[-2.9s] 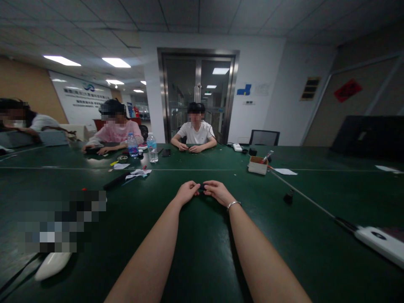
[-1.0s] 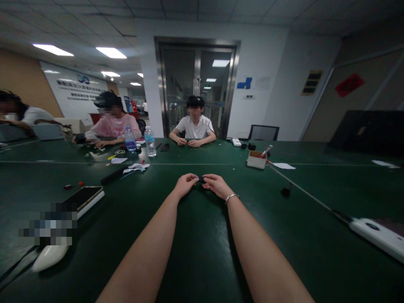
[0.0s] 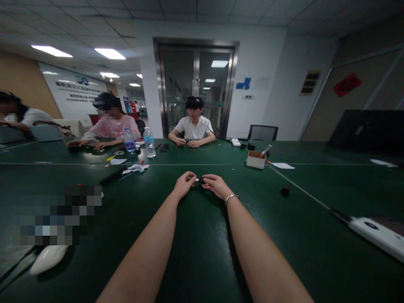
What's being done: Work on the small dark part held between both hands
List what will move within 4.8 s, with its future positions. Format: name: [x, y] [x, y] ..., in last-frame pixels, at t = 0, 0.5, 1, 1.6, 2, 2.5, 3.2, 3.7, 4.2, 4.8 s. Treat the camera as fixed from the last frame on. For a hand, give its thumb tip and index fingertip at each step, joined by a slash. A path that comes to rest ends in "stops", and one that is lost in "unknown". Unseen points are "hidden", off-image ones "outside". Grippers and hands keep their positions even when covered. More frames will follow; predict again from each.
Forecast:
left hand: [196, 178]/[196, 177] [197, 179]/[196, 179] [198, 180]/[197, 179] [199, 180]/[198, 179] [199, 180]/[198, 180] [198, 178]/[197, 182] [197, 177]/[196, 184] [196, 175]/[195, 185] [195, 174]/[193, 186] [195, 176]/[196, 182]

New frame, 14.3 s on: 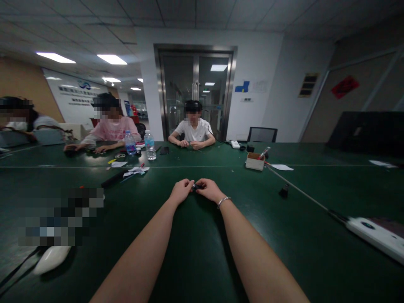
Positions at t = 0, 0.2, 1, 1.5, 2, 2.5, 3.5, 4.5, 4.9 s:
small black plastic part: [196, 188] [197, 188] [205, 185] [170, 185] [120, 186] stops
small black plastic part: [283, 193] [283, 193] [283, 193] [283, 193] [283, 193] [246, 190] [202, 186] stops
left hand: [194, 181]/[192, 188] [194, 180]/[192, 189] [202, 178]/[202, 183] [155, 176]/[154, 180] [131, 175]/[124, 177] [130, 180]/[125, 181] unknown
right hand: [197, 191]/[195, 186] [197, 191]/[196, 186] [199, 193]/[202, 184] [268, 169]/[276, 167] unknown

